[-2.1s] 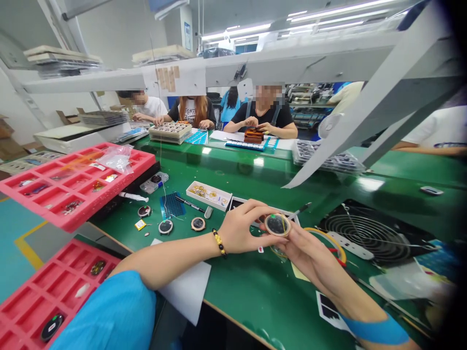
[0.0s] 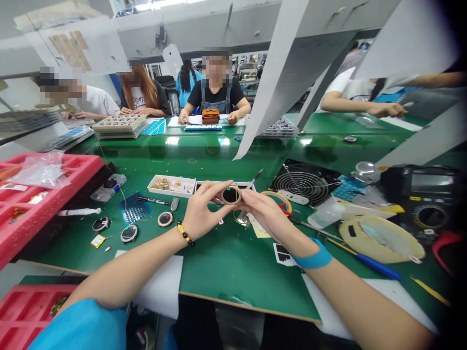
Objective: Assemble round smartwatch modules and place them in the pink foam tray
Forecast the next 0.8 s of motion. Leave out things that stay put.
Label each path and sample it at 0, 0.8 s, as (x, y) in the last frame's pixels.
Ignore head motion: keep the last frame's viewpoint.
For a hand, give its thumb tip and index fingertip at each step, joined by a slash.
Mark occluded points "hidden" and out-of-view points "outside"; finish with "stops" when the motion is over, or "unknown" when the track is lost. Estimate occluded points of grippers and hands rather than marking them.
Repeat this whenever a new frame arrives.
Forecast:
left hand: (234, 205)/(234, 182) (242, 212)/(238, 196)
right hand: (242, 193)/(225, 193) (244, 193)/(238, 205)

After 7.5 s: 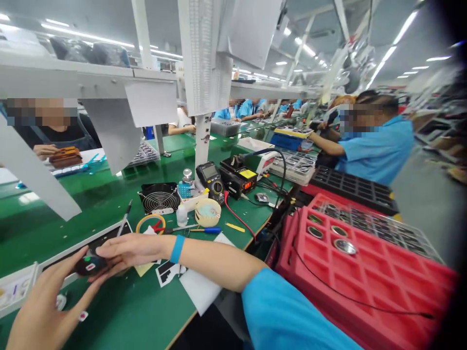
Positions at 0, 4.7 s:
round smartwatch module: (91, 264) (84, 278)
left hand: (90, 283)/(78, 253) (83, 302)/(85, 271)
right hand: (102, 255)/(90, 268) (87, 259)/(99, 266)

